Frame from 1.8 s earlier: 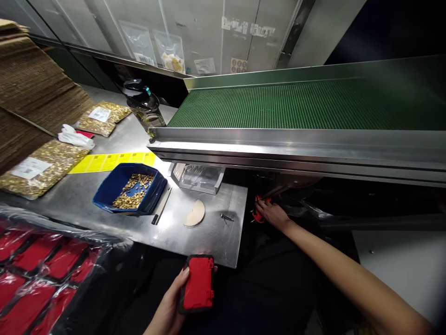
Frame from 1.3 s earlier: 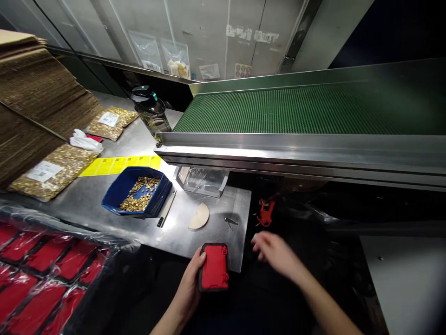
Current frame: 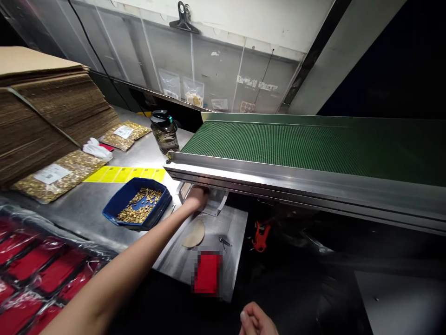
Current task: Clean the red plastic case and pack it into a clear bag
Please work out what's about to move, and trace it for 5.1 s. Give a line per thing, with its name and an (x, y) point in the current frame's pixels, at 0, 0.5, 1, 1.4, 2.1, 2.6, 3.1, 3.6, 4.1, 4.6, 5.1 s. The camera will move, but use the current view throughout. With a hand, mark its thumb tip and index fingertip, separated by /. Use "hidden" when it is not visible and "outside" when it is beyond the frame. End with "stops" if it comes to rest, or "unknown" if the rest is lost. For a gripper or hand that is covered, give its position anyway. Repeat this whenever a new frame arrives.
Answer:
red and black plastic case: (207, 274) (207, 274) (207, 274) (207, 274) (207, 274) (207, 274) (207, 274) (210, 272) (205, 308) (219, 293) (219, 293)
clear plastic bag: hidden (217, 234) (242, 281) (250, 302) (260, 287) (245, 294) (225, 325) (173, 308) (201, 281) (207, 271) (208, 274)
left hand: (213, 192)/(210, 190) (217, 239)/(219, 242) (242, 281)/(242, 273) (245, 276)/(251, 271) (251, 282)/(246, 269) (232, 281)/(232, 280) (212, 332)/(209, 332) (168, 294)/(159, 300) (195, 270)/(185, 293) (197, 279)/(199, 281) (210, 292)/(217, 287)

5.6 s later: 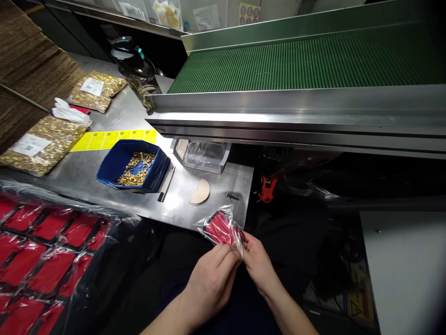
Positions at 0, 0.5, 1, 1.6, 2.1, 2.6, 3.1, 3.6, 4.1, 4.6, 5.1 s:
red and black plastic case: (223, 231) (225, 220) (224, 213) (210, 214) (214, 224) (212, 230) (210, 238) (209, 266) (210, 272) (213, 278) (213, 280)
clear plastic bag: (221, 229) (224, 220) (224, 212) (215, 215) (216, 225) (215, 230) (215, 233) (211, 262) (212, 269) (213, 277) (213, 279)
left hand: (234, 264)/(245, 263) (217, 228)/(216, 223) (213, 220)/(214, 212) (192, 222)/(197, 219) (201, 236)/(203, 230) (206, 224)/(207, 227) (207, 236)/(211, 227) (213, 237)/(225, 233) (193, 272)/(213, 240) (201, 256)/(218, 260) (203, 261)/(219, 255)
right hand: (231, 241)/(227, 238) (234, 233)/(230, 235) (238, 205)/(237, 198) (242, 209)/(240, 211) (235, 227)/(235, 230) (227, 227)/(222, 228) (215, 233)/(207, 228) (222, 238)/(218, 238) (232, 277)/(231, 281) (237, 303)/(223, 299) (234, 286)/(227, 292)

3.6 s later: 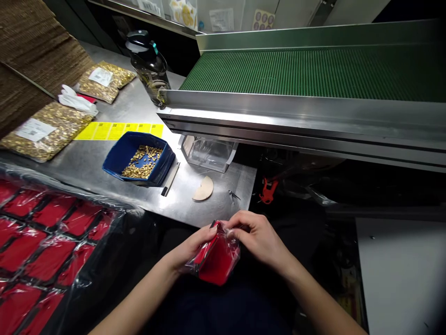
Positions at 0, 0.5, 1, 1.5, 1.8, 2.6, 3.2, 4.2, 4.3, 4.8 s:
red and black plastic case: (217, 258) (216, 265) (217, 271) (218, 271) (217, 279) (217, 268) (237, 272) (224, 281) (222, 275) (218, 268)
clear plastic bag: (215, 255) (215, 263) (215, 271) (216, 272) (217, 280) (216, 272) (237, 281) (225, 288) (223, 283) (219, 271)
left hand: (219, 232)/(229, 229) (200, 264)/(216, 236) (204, 250)/(219, 255) (208, 254)/(221, 250) (218, 235)/(225, 272) (220, 251)/(220, 228) (229, 329)/(223, 240) (227, 255)/(230, 240) (213, 251)/(219, 236) (224, 277)/(219, 232)
right hand: (227, 233)/(224, 232) (235, 271)/(233, 275) (239, 296)/(226, 292) (236, 280)/(229, 286) (230, 303)/(232, 309) (235, 247)/(237, 256) (234, 260)/(241, 269) (232, 286)/(244, 296) (234, 270)/(245, 287) (233, 250)/(237, 261)

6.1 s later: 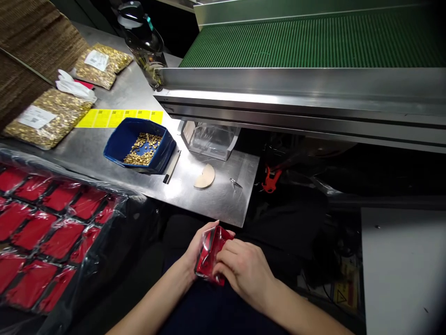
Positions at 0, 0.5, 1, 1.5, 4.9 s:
red and black plastic case: (213, 254) (214, 253) (212, 252) (203, 238) hidden
clear plastic bag: (213, 254) (214, 254) (212, 252) (202, 238) hidden
left hand: (221, 223)/(231, 235) (216, 222)/(226, 230) (213, 222)/(225, 229) (202, 218)/(212, 220) unknown
right hand: (213, 265)/(220, 269) (221, 278)/(220, 279) (218, 262)/(222, 260) (209, 267)/(205, 247) unknown

